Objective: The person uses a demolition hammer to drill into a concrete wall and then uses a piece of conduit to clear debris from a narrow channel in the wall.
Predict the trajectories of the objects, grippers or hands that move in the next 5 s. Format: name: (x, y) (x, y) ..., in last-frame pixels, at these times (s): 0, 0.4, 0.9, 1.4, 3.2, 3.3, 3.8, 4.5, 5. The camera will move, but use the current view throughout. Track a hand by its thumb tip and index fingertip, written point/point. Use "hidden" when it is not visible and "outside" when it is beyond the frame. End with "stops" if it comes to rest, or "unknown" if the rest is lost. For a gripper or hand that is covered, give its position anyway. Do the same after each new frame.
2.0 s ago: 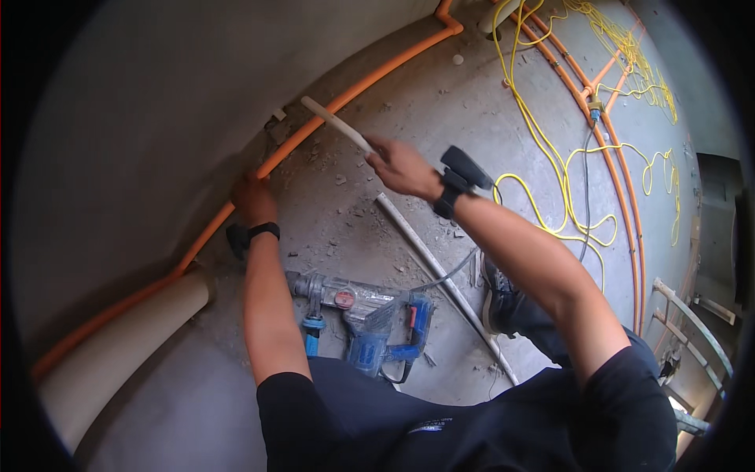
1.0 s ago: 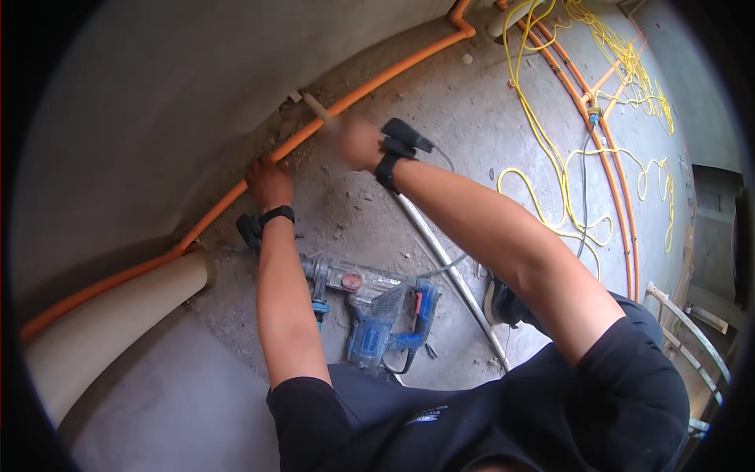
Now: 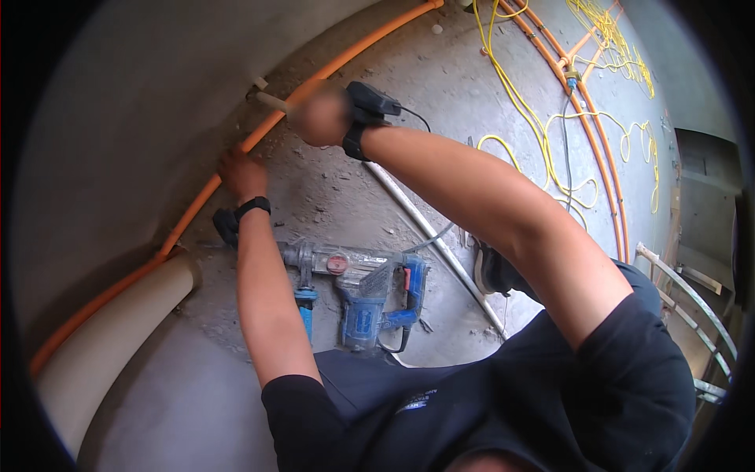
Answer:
short white conduit piece: (283, 106) (296, 85) (288, 98) (308, 75) (321, 109) (327, 111) (322, 111) (372, 113) (356, 112)
left hand: (256, 155)/(238, 145) (255, 153)/(239, 143) (254, 153)/(238, 145) (256, 155)/(241, 145) (233, 142)/(223, 135) (233, 142)/(224, 135) stops
right hand: (306, 120)/(303, 116) (312, 82)/(328, 87) (312, 96)/(310, 99) (330, 81)/(311, 78) (338, 108)/(329, 108) (344, 108)/(335, 108) (350, 109)/(341, 109) (400, 163)/(387, 140) (390, 154)/(378, 133)

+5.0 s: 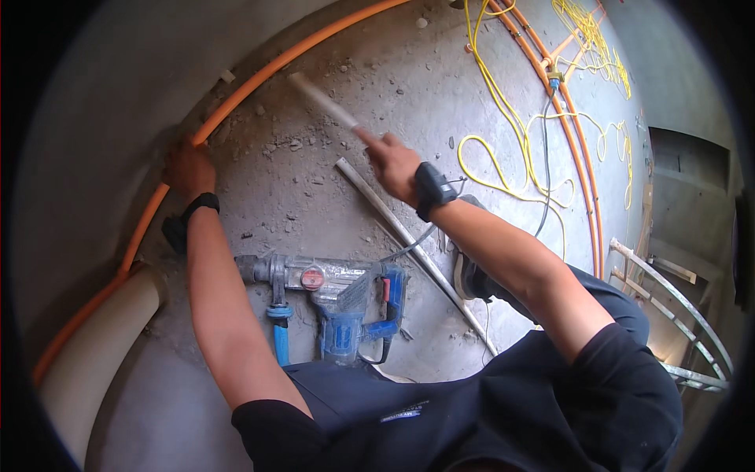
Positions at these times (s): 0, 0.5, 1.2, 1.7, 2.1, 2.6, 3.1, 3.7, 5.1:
short white conduit piece: (330, 109) (339, 97) (310, 125) (241, 103) (341, 103) hidden hidden (379, 133) (313, 107)
grey concrete chunk: hidden hidden hidden (212, 112) (212, 112) (212, 112) (218, 128) (226, 150) (332, 249)
left hand: (200, 144)/(190, 138) (195, 146)/(185, 138) (202, 148)/(190, 144) (217, 148)/(199, 145) (214, 144)/(198, 138) (223, 190)/(204, 180) (234, 274)/(237, 264) (273, 385)/(259, 367) (306, 377)/(291, 360)
right hand: (367, 155)/(353, 132) (372, 142)/(359, 117) (362, 151)/(347, 127) (265, 95)/(268, 93) (385, 132)/(383, 113) (243, 90)/(246, 82) (216, 114)/(219, 108) (237, 139)/(240, 134) (366, 133)/(361, 107)

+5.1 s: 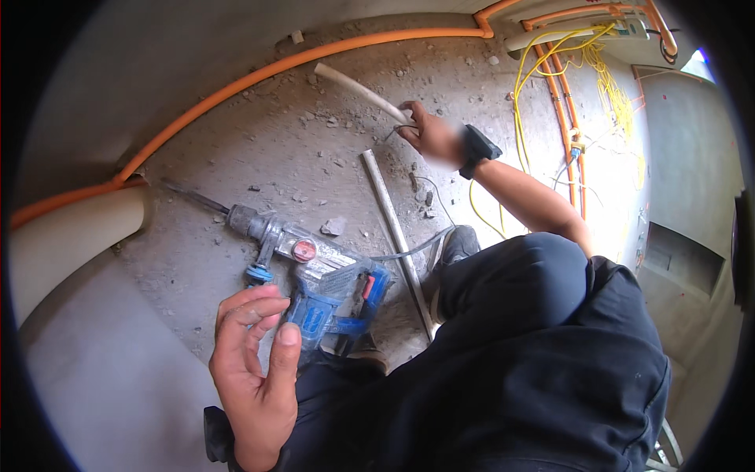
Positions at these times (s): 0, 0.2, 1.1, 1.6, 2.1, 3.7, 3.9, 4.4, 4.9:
short white conduit piece: (366, 93) (363, 90) (291, 146) (317, 46) (235, 48) (307, 104) (354, 93) (382, 111) (340, 108)
left hand: (290, 326)/(278, 306) (292, 337)/(279, 315) (300, 333)/(287, 314) (311, 334)/(296, 312) (313, 351)/(291, 326) (318, 353)/(299, 332) (342, 358)/(321, 335) (363, 350)/(341, 330) (354, 351)/(334, 329)
right hand: (401, 136)/(404, 112) (392, 131)/(392, 102) (331, 155)/(316, 134) (344, 43)/(350, 33) (248, 30)/(262, 24) (315, 145)/(304, 120) (367, 111)/(355, 93) (394, 98)/(377, 91) (338, 126)/(336, 131)

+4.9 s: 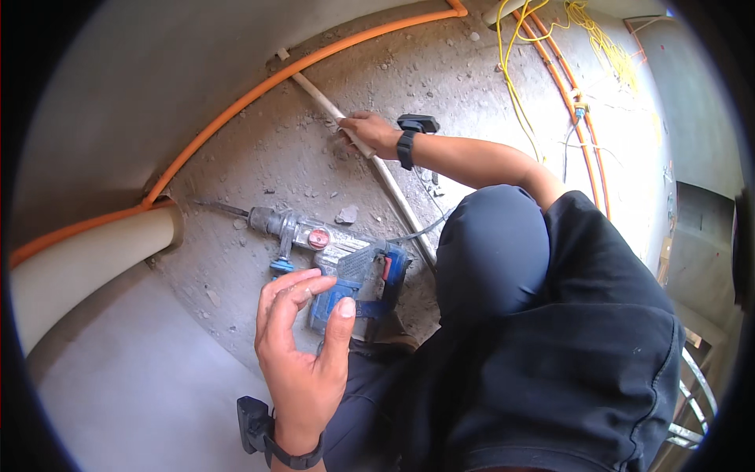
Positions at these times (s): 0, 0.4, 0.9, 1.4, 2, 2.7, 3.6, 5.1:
short white conduit piece: (329, 106) (325, 104) (336, 108) (330, 106) (339, 110) (366, 127) (374, 134) (338, 111)
left hand: (346, 303)/(328, 286) (340, 296)/(322, 279) (342, 297)/(323, 277) (359, 290)/(339, 270) (358, 299)/(338, 280) (366, 295)/(348, 274) (353, 285)/(342, 265) (366, 300)/(350, 279)
right hand: (337, 124)/(338, 129) (333, 121)/(339, 116) (433, 167)/(439, 159) (353, 147)/(349, 125) (381, 146)/(376, 124) (419, 158)/(406, 138) (416, 169)/(406, 151) (356, 145)/(363, 156)

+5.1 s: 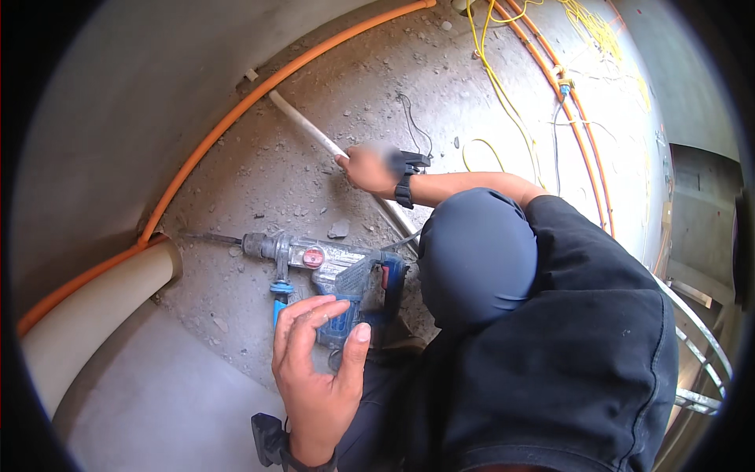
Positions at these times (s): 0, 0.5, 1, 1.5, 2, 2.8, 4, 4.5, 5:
short white conduit piece: (311, 130) (304, 127) (298, 123) (296, 119) (298, 122) stops
left hand: (359, 329)/(341, 311) (363, 330)/(341, 314) (365, 328)/(341, 311) (365, 327)/(341, 310) (361, 318)/(340, 301) (375, 316)/(352, 297) (389, 323)/(365, 303) (390, 329)/(367, 310) unknown
right hand: (338, 157)/(347, 166) (324, 152)/(330, 144) (316, 150)/(325, 136) (313, 147)/(322, 130) (325, 159)/(333, 145) (329, 157)/(337, 142) stops

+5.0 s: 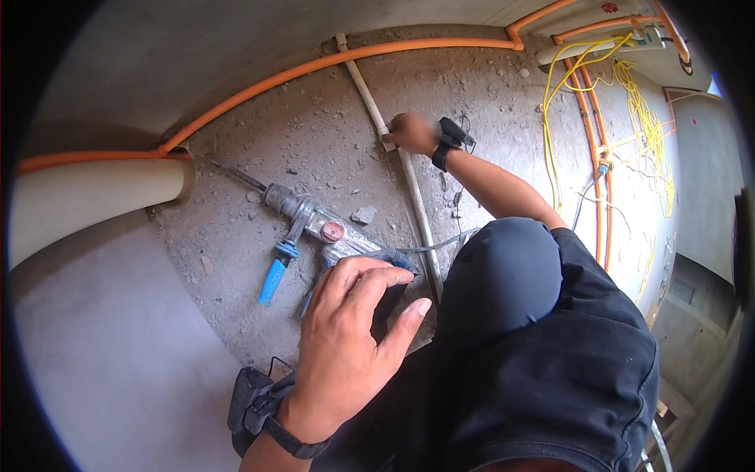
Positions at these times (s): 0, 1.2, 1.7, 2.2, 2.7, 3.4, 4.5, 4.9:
short white conduit piece: (368, 98) (492, 133) stops
blue and grey demolition hammer: (347, 244) (347, 244) (336, 263) (353, 250) (413, 216) (448, 221) (439, 207) (444, 185)
right hand: (382, 140)/(392, 132) (394, 262)/(394, 246) (388, 287)/(391, 280) (415, 269)/(410, 267) (498, 290)/(495, 274) (515, 349)/(511, 306) (499, 325)/(503, 280) (502, 312)/(506, 270)

